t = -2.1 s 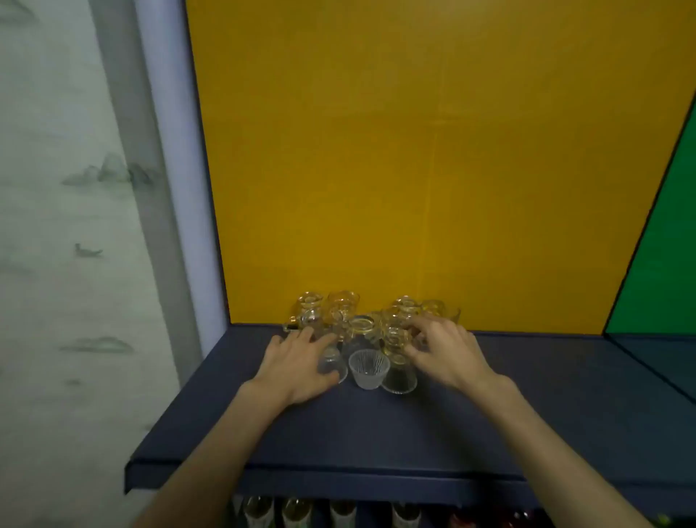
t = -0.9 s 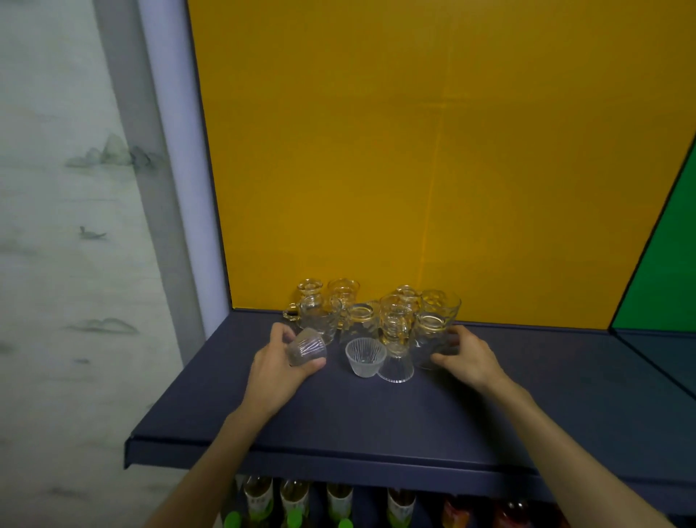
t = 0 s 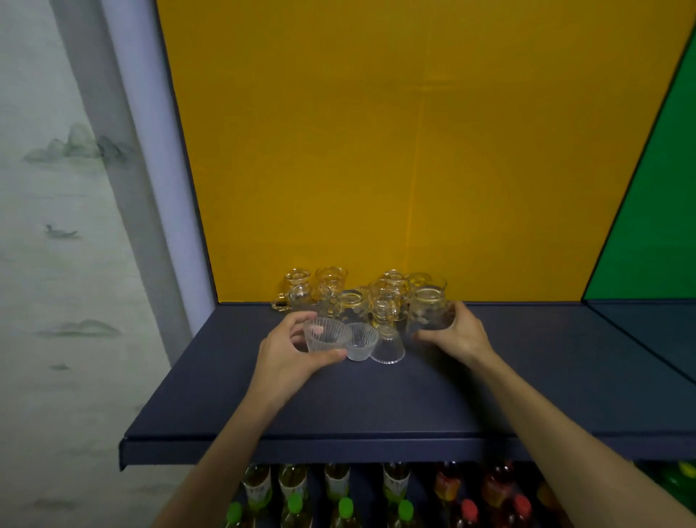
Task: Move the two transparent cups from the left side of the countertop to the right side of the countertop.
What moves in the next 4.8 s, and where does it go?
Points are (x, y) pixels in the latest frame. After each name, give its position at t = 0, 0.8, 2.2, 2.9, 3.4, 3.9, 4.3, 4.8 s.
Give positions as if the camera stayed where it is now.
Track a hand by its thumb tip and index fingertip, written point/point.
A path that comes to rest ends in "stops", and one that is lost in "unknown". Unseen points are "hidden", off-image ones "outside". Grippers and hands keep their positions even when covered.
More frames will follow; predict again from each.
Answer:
small ribbed clear cup: (327, 336) (430, 332) outside outside outside stops
clear glass tumbler: (428, 312) (512, 331) outside outside outside outside outside outside
left hand: (346, 353)/(319, 314) (448, 355)/(427, 315) outside outside outside outside outside outside
right hand: (412, 336)/(439, 315) (502, 318)/(542, 297) outside outside outside outside outside outside

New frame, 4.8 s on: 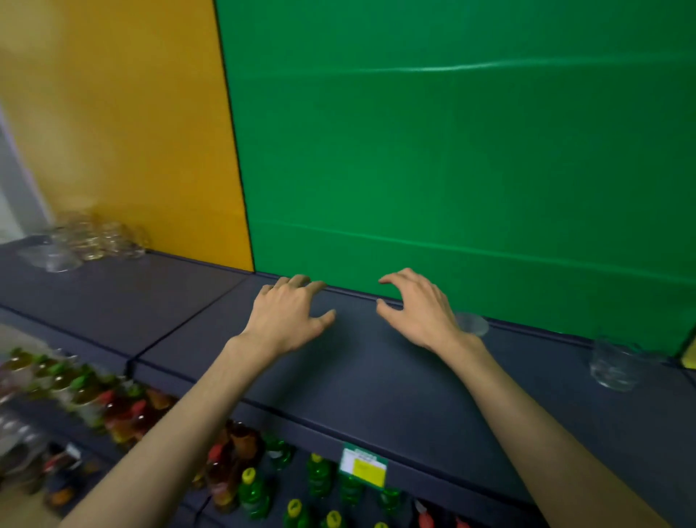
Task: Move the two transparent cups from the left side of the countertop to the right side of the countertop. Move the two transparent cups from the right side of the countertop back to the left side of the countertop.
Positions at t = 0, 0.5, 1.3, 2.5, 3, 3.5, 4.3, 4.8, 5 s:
small ribbed clear cup: (35, 256) (35, 256) (35, 256) (35, 256) (37, 252) (37, 254) (26, 240) (35, 303) (66, 311)
amber footed glass mug: hidden (92, 243) (92, 243) (92, 243) (95, 241) (99, 245) (77, 263) (59, 352) (87, 387)
left hand: (336, 310)/(323, 278) (104, 317)/(104, 286) outside (22, 223)/(34, 213) (25, 243)/(43, 235) (22, 258)/(27, 254) (13, 247)/(12, 243) (12, 320)/(11, 304) (43, 332)/(53, 299)
right hand: (376, 299)/(381, 278) (149, 304)/(163, 286) (23, 257)/(41, 244) (72, 235)/(89, 216) (65, 237)/(98, 223) (67, 243)/(100, 232) (48, 255)/(73, 242) (17, 335)/(59, 324) (43, 366)/(94, 357)

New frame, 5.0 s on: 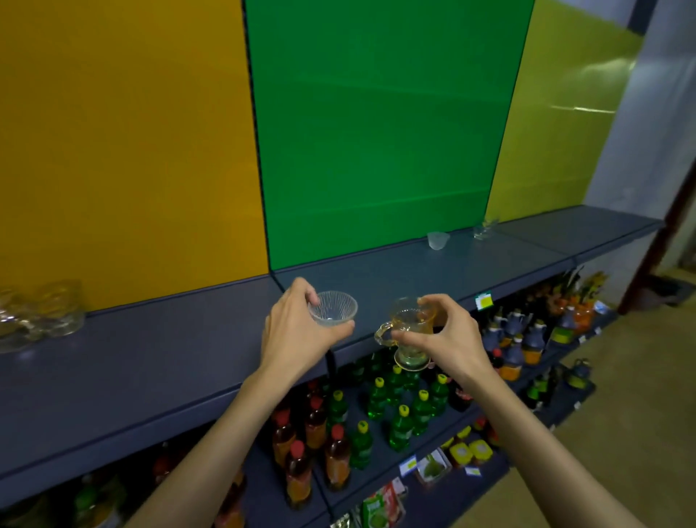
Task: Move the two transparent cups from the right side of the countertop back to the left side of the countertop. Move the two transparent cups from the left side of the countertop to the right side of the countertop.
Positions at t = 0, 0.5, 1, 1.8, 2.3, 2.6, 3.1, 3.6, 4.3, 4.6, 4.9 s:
small ribbed clear cup: (333, 309) (344, 264) (328, 253) (340, 226) (395, 222) (404, 243) (407, 246) hidden hidden hidden hidden
amber footed glass mug: (411, 333) (415, 276) (373, 250) (356, 248) stops
left hand: (354, 323)/(315, 306) (364, 269)/(335, 249) (349, 257)/(320, 239) (364, 224)/(333, 213) (415, 222)/(393, 211) (422, 240)/(401, 232) (432, 244)/(401, 234) (409, 231)/(386, 220) (261, 322)/(210, 305) (125, 385)/(49, 369) outside
right hand: (391, 334)/(417, 302) (404, 276)/(416, 254) (366, 249)/(379, 233) (358, 246)/(359, 232) (418, 227)/(415, 217) (437, 227)/(432, 219) (437, 232)/(429, 223) (410, 231)/(399, 222) (274, 303)/(255, 282) (182, 343)/(165, 317) (67, 366)/(56, 337)

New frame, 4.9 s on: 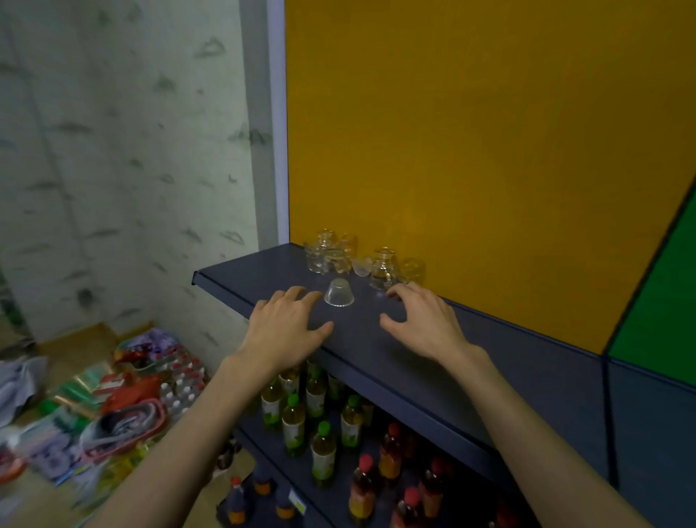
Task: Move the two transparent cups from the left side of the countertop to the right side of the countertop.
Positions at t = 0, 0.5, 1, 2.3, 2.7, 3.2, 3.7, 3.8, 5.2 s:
wide dimpled clear glass: (318, 258) (318, 258) (316, 257) (311, 245) (308, 224) (345, 236) (436, 288) (465, 312) outside
clear glass tumbler: (339, 260) (339, 260) (339, 260) (328, 260) (333, 230) (358, 236) (450, 303) (488, 338) hidden
left hand: (334, 318)/(321, 286) (300, 253)/(295, 232) (312, 248)/(310, 230) (302, 243)/(298, 233) (297, 223)/(296, 212) (326, 233)/(331, 220) (410, 292)/(411, 265) (437, 319)/(438, 288) unknown
right hand: (379, 314)/(386, 291) (344, 251)/(354, 238) (337, 254)/(353, 246) (308, 265)/(337, 259) (318, 242)/(348, 234) (345, 231)/(387, 222) (433, 298)/(497, 288) (466, 329)/(547, 325) unknown

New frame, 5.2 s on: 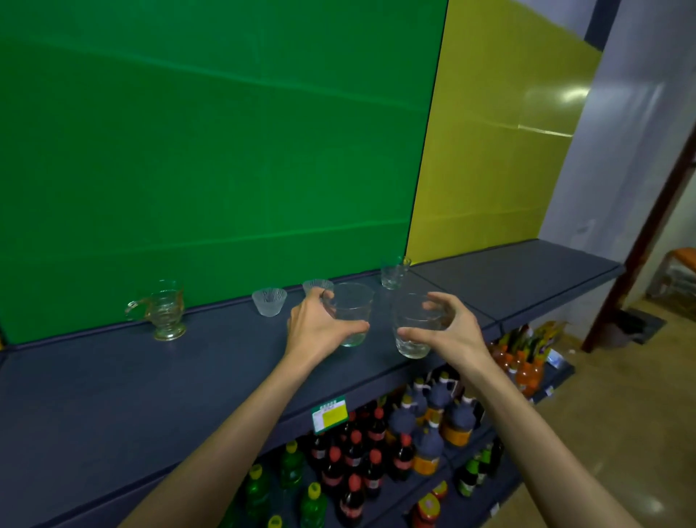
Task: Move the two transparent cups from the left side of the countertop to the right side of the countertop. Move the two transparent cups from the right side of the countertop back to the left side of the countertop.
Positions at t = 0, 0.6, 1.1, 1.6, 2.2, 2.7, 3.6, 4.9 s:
wide dimpled clear glass: (349, 314) (371, 287) (362, 281) stops
clear glass tumbler: (415, 324) (427, 291) (415, 288) stops
left hand: (369, 322)/(335, 297) (399, 288)/(362, 275) (393, 280)/(352, 267) (390, 285)/(366, 255) (338, 295)/(310, 275) (70, 428)/(6, 396) unknown
right hand: (397, 330)/(424, 296) (424, 294)/(433, 269) (415, 290)/(421, 266) (417, 286)/(419, 260) (350, 288)/(338, 274) (136, 390)/(123, 368) outside outside

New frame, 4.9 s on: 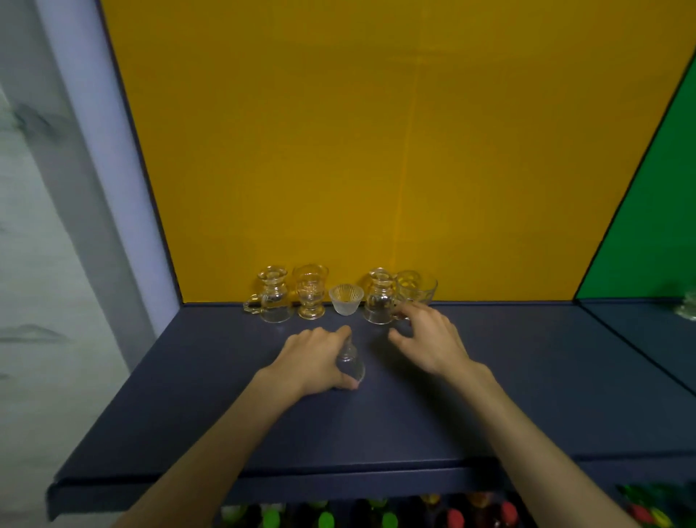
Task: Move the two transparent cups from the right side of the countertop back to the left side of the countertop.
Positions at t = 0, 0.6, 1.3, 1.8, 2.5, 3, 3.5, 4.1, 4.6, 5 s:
small ribbed clear cup: (349, 363) (257, 321) (237, 315) (230, 325) (380, 311) outside outside outside outside outside
amber footed glass mug: (310, 292) (310, 292) (309, 297) (305, 306) (452, 322) outside outside outside outside outside
left hand: (359, 384)/(346, 343) (278, 339)/(253, 297) (255, 332)/(232, 286) (247, 344)/(227, 309) (401, 338)/(381, 291) outside outside outside outside outside
right hand: (390, 329)/(391, 311) (323, 287)/(327, 255) (304, 297)/(318, 260) (290, 306)/(320, 281) (438, 314)/(472, 296) outside outside outside outside outside

